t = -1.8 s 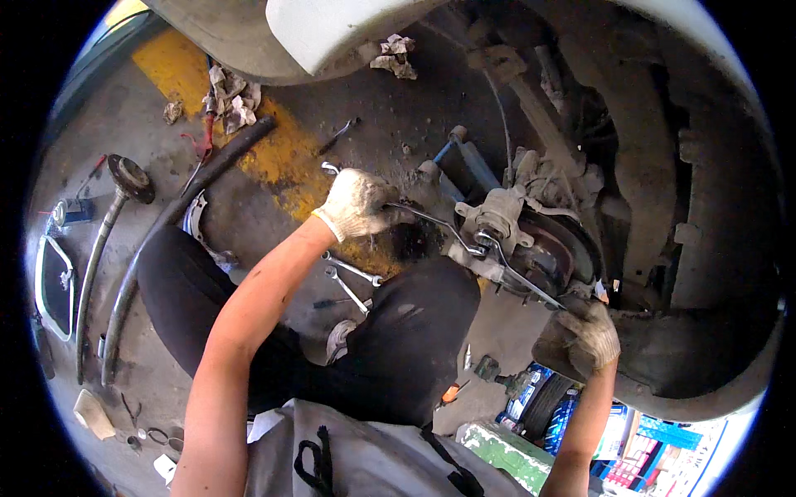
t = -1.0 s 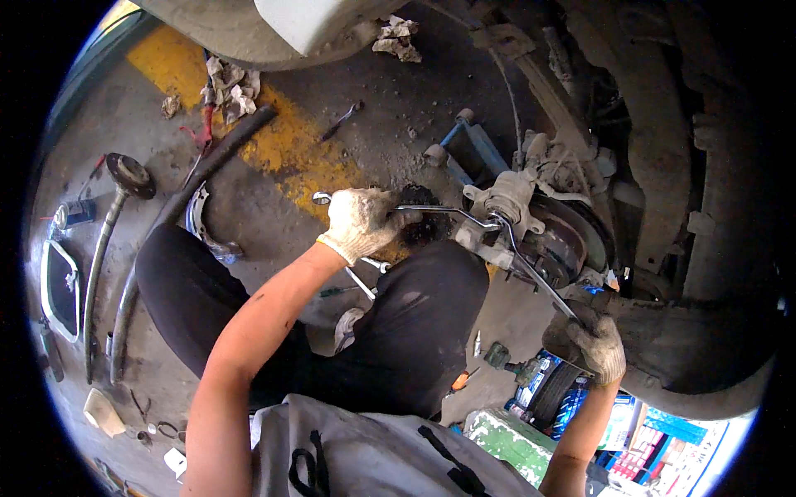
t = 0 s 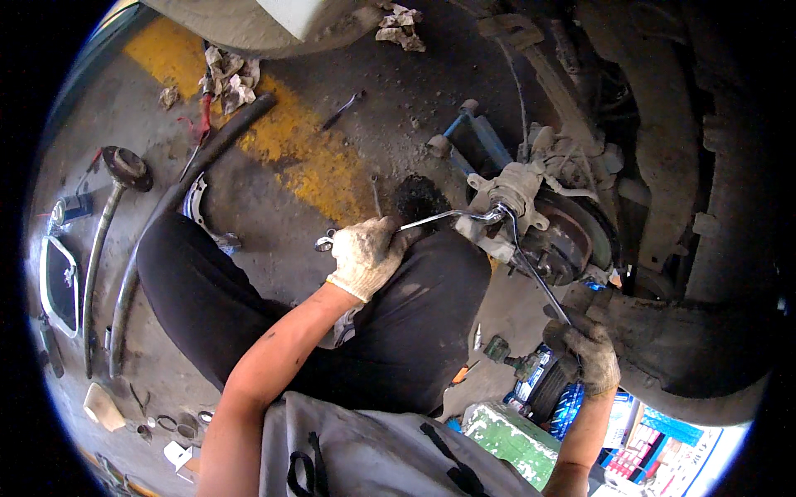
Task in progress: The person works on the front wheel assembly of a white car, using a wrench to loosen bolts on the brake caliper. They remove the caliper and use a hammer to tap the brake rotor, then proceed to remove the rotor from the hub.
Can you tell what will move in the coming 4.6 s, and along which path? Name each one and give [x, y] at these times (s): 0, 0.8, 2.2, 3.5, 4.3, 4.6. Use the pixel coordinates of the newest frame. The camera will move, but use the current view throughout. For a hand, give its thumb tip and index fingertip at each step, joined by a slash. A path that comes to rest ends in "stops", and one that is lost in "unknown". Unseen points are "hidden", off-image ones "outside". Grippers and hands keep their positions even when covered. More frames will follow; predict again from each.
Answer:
left hand: [405, 237]/[392, 237] [399, 238]/[375, 246] [388, 238]/[355, 248] [393, 234]/[373, 245] [401, 231]/[367, 247] [380, 232]/[351, 250]
right hand: [570, 333]/[556, 315] [567, 332]/[558, 338] [560, 340]/[559, 347] [550, 344]/[548, 358] [542, 359]/[540, 367] [554, 356]/[550, 380]

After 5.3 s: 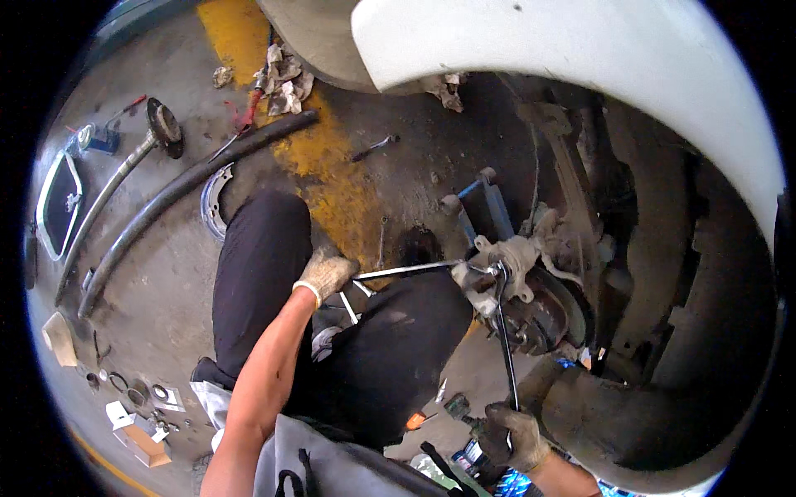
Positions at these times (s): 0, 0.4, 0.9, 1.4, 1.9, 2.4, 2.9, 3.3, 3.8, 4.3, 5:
chrome offset ring wrench: [400, 271] [404, 275] [405, 276] [404, 276] [355, 222] [309, 189] [326, 211] stops
long chrome offset ring wrench: [505, 344] [505, 344] [502, 344] [499, 347] [502, 371] [337, 205] [331, 206] stops
grey metal brake caliper: [498, 272] [498, 272] [498, 272] [498, 272] [498, 272] [498, 272] [498, 272] [485, 268] [564, 350] [605, 338] [585, 281]
left hand: [342, 274]/[347, 274] [349, 283]/[355, 282] [351, 285]/[356, 286] [351, 282]/[355, 282] [311, 250]/[314, 248] [281, 216]/[281, 211] [415, 203]/[413, 194] [474, 202]/[486, 195] [566, 264]/[564, 262] [591, 295]/[596, 286] [559, 235]/[554, 230]
right hand: [492, 422]/[493, 432] [496, 405]/[500, 430] [494, 399]/[492, 427] [492, 403]/[492, 429] [481, 433]/[480, 427] [293, 241]/[296, 240] [405, 294]/[394, 275] [488, 274]/[487, 246] [567, 381]/[562, 349] [630, 353]/[624, 338] [576, 306]/[587, 293]

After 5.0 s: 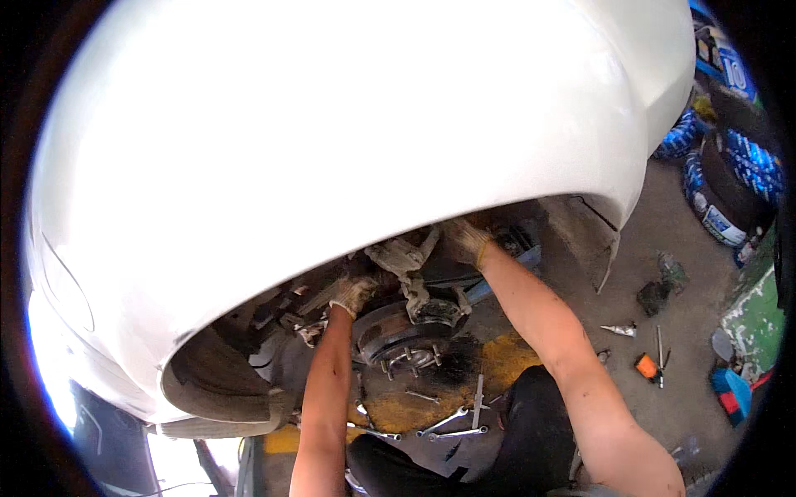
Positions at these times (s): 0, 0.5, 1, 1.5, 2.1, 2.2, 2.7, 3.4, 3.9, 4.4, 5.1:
grey metal brake caliper: [400, 255] [422, 296] [435, 296] [443, 283] [443, 291] [419, 294] [439, 289] [441, 289] [446, 295] [439, 289] [459, 281]
left hand: [375, 286]/[381, 282] [358, 276]/[363, 267] [394, 261]/[399, 246] [404, 265]/[407, 255] [394, 271]/[398, 264] [368, 269]/[372, 260] [402, 271]/[403, 262] [394, 272]/[405, 259] [407, 273]/[413, 259] [423, 316]/[413, 290] [429, 308]/[419, 272]
right hand: [448, 234]/[438, 219] [437, 239]/[438, 217] [487, 264]/[474, 271] [480, 305]/[471, 298] [475, 310]/[484, 307] [462, 306]/[468, 311] [463, 287]/[459, 285] [460, 299]/[459, 279] [466, 290]/[464, 283] [453, 288]/[450, 284] [466, 322]/[465, 297]

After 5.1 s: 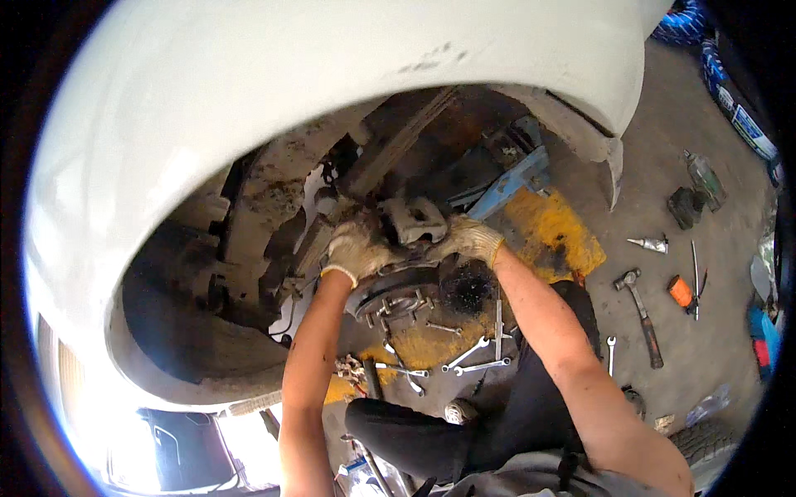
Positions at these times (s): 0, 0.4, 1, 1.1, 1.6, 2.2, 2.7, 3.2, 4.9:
left hand: [394, 254]/[377, 216] [384, 259]/[379, 244] [375, 262]/[384, 258] [379, 267]/[385, 261] [385, 254]/[393, 242] [381, 240]/[385, 220] [362, 213]/[373, 206] [361, 218]/[374, 201] [357, 232]/[359, 224]
right hand: [434, 264]/[435, 230] [423, 258]/[432, 237] [415, 261]/[429, 235] [419, 260]/[432, 237] [420, 260]/[433, 231] [417, 252]/[435, 226] [405, 233]/[416, 218] [410, 240]/[436, 227] [435, 220]/[425, 205]

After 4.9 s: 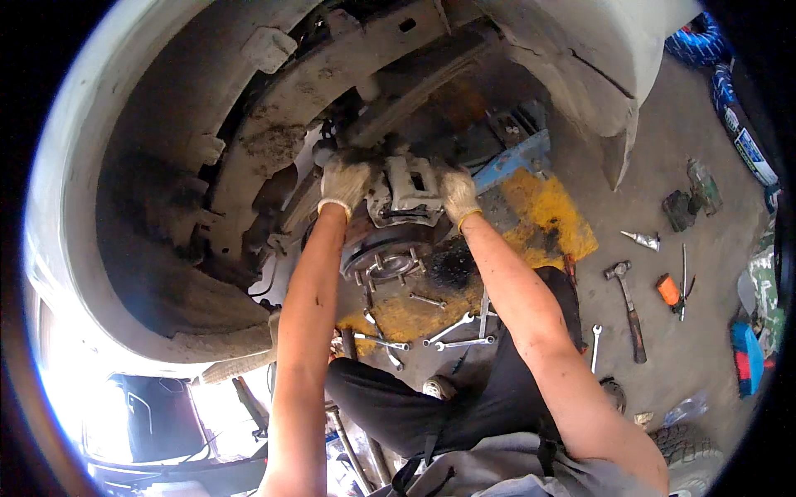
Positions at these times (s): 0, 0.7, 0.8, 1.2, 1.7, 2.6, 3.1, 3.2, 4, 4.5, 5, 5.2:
grey metal brake caliper: [407, 186] [393, 188] [389, 189] [385, 190] [391, 188] [400, 191] [403, 196] [404, 192] [399, 193] [392, 189] [405, 220] [413, 215]
left hand: [362, 179]/[364, 171] [358, 166]/[356, 151] [355, 166]/[350, 153] [345, 165]/[339, 148] [360, 158]/[351, 144] [349, 174]/[362, 153] [367, 177]/[372, 165] [367, 173]/[369, 162] [374, 162]/[372, 152] [349, 194]/[350, 176] [362, 228]/[360, 210] [364, 225]/[363, 206]
right hand: [442, 179]/[434, 163] [440, 190]/[429, 177] [431, 190]/[422, 177] [430, 192]/[420, 175] [425, 179]/[420, 172] [403, 178]/[398, 166] [437, 184]/[431, 178] [435, 187]/[435, 184] [434, 176]/[426, 172] [529, 155]/[536, 156] [522, 128]/[527, 118] [534, 123]/[538, 115]

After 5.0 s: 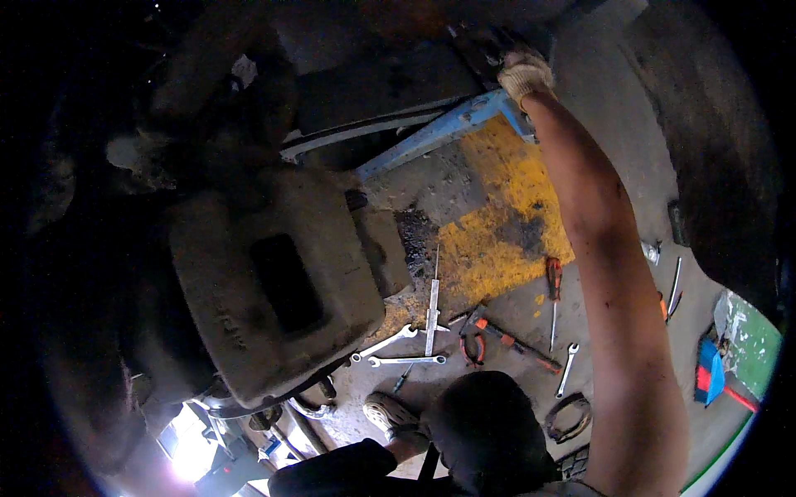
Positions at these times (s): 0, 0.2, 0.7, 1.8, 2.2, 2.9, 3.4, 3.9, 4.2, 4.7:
grey metal brake caliper: [276, 283] [290, 273] [273, 242] [287, 226] [279, 212] [277, 228] [283, 225] [274, 215] [291, 214] [313, 265]
left hand: [190, 342]/[178, 289] [190, 334]/[180, 281] [156, 276]/[154, 223] [132, 222]/[138, 165] [153, 174]/[166, 135] [140, 164]/[159, 129] [150, 162]/[164, 116] [147, 193]/[160, 144] [149, 241]/[151, 181] [159, 346]/[155, 296]
right hand: [498, 60]/[506, 48] [521, 57]/[527, 46] [415, 65]/[378, 44] [363, 104]/[333, 93] [337, 118]/[323, 98] [358, 122]/[322, 103] [358, 128]/[335, 115] [368, 105]/[353, 94] [403, 116]/[373, 119] [504, 57]/[505, 44]

